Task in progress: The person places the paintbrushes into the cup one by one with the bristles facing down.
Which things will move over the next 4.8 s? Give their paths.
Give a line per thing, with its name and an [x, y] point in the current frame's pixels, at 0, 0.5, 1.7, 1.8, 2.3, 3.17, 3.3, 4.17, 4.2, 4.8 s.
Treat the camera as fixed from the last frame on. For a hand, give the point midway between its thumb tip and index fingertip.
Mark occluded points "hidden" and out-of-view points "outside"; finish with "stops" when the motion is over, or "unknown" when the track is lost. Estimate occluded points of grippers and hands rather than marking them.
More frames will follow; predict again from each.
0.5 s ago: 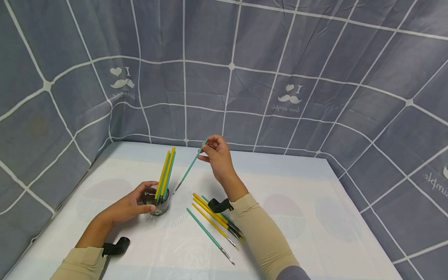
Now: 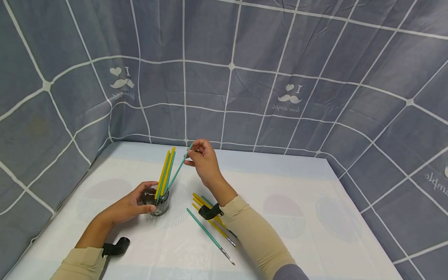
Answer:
short teal paintbrush: [177, 173] [170, 184] stops
teal paintbrush: [227, 216] [227, 216] [227, 216] [227, 216] [227, 216] [227, 215] [227, 215] [229, 208] [229, 206] [221, 196]
right hand: [187, 149] [174, 161] [189, 178] [191, 182] [201, 194] [203, 199] [203, 199] [207, 186] [207, 185] [204, 169]

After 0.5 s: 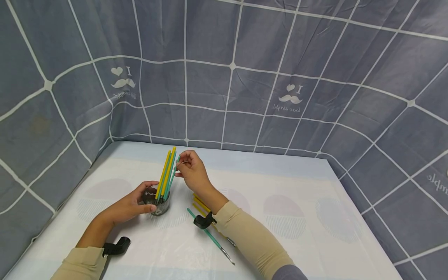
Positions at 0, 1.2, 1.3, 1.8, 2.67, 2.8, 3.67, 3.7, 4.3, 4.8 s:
teal paintbrush: [226, 216] [226, 216] [226, 216] [226, 216] [227, 215] [227, 215] [230, 208] [229, 206] [221, 196] [217, 194]
right hand: [175, 161] [190, 178] [192, 181] [201, 193] [203, 199] [203, 199] [207, 186] [207, 185] [204, 169] [202, 166]

